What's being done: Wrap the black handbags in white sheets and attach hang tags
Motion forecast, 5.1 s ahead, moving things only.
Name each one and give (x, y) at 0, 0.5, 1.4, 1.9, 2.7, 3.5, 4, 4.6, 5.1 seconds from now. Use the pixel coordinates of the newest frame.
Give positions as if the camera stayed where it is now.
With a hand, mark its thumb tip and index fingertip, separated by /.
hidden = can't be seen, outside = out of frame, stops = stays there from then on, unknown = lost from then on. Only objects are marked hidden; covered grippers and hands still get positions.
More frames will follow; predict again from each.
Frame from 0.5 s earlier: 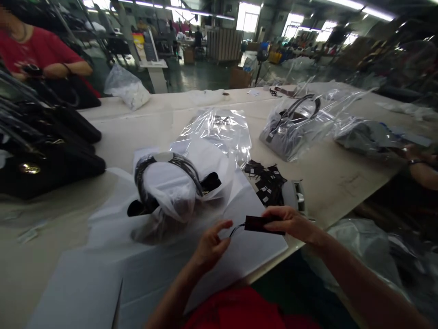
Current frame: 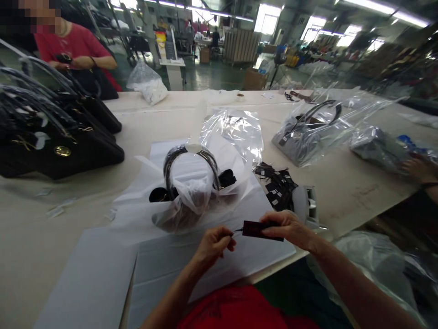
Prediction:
black hang tag with string: (262, 230) (253, 241) hidden hidden hidden hidden hidden (191, 219) (185, 214)
left hand: (232, 238)/(232, 237) (206, 240)/(210, 241) (188, 240)/(190, 233) (174, 221)/(177, 209) (160, 205)/(164, 208) (179, 228)/(187, 228) (183, 231)/(183, 232) (175, 229)/(173, 235) (178, 253)/(183, 233)
right hand: (263, 233)/(260, 230) (254, 241)/(251, 239) (196, 237)/(197, 244) unknown

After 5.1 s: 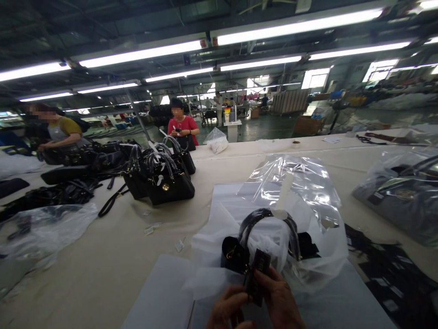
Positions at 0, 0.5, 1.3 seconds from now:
black hang tag with string: (257, 276) (256, 271) (256, 263)
left hand: outside/(253, 301) (256, 328)/(259, 292) (250, 283)/(255, 283)

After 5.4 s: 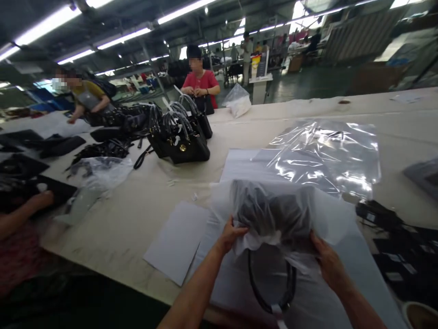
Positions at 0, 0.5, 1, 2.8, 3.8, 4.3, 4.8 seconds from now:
white cardboard sheet: (178, 240) (178, 240) (178, 240) (205, 234) (278, 211) (277, 194) (277, 189)
clear plastic bag: (322, 157) (322, 157) (322, 157) (322, 157) (322, 157) (310, 148) (312, 150)
left hand: (249, 229)/(239, 213) (214, 237)/(207, 230) (189, 263)/(187, 257) (182, 222)/(179, 215) (266, 219)/(273, 187) (264, 205)/(273, 185) unknown
right hand: (306, 243)/(301, 231) (405, 322)/(417, 318) (377, 292)/(380, 295) (266, 217)/(259, 218) (323, 192)/(313, 192) (293, 182)/(291, 177) (293, 171)/(294, 172)

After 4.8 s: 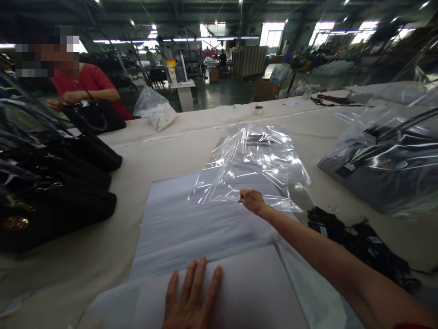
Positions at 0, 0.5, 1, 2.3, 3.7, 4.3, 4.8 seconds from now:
white cardboard sheet: (222, 304) (214, 322) stops
clear plastic bag: (250, 166) (227, 177) (210, 188) (209, 191) (205, 222) stops
right hand: (239, 200)/(240, 200) (214, 223)/(215, 220) (213, 232)/(218, 220) (260, 206)/(261, 205) (284, 261)/(285, 275) (286, 254)/(282, 252) (285, 243)/(288, 244)

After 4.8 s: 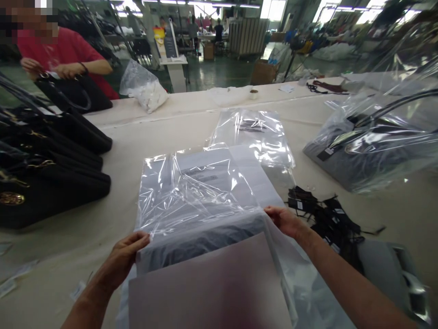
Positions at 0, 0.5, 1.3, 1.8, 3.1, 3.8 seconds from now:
white cardboard sheet: (212, 291) (210, 294) (221, 287) (228, 289) (217, 279) (222, 285)
clear plastic bag: (198, 196) (200, 194) (199, 193) (200, 192) (198, 193) (205, 208)
left hand: (152, 238)/(148, 242) (141, 287)/(143, 255) (157, 267)/(147, 240) (157, 273)/(151, 236) (156, 248)/(142, 242) (147, 294)/(149, 282)
right hand: (265, 212)/(267, 213) (265, 231)/(265, 224) (255, 227)/(265, 219) (257, 220)/(265, 217) (254, 219)/(263, 213) (271, 238)/(268, 235)

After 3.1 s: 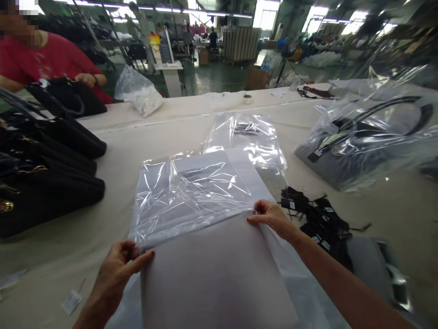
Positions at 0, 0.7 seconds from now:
clear plastic bag: (193, 195) (201, 210)
left hand: (152, 250)/(137, 245) (142, 298)/(144, 286)
right hand: (248, 219)/(256, 213) (264, 237)/(261, 234)

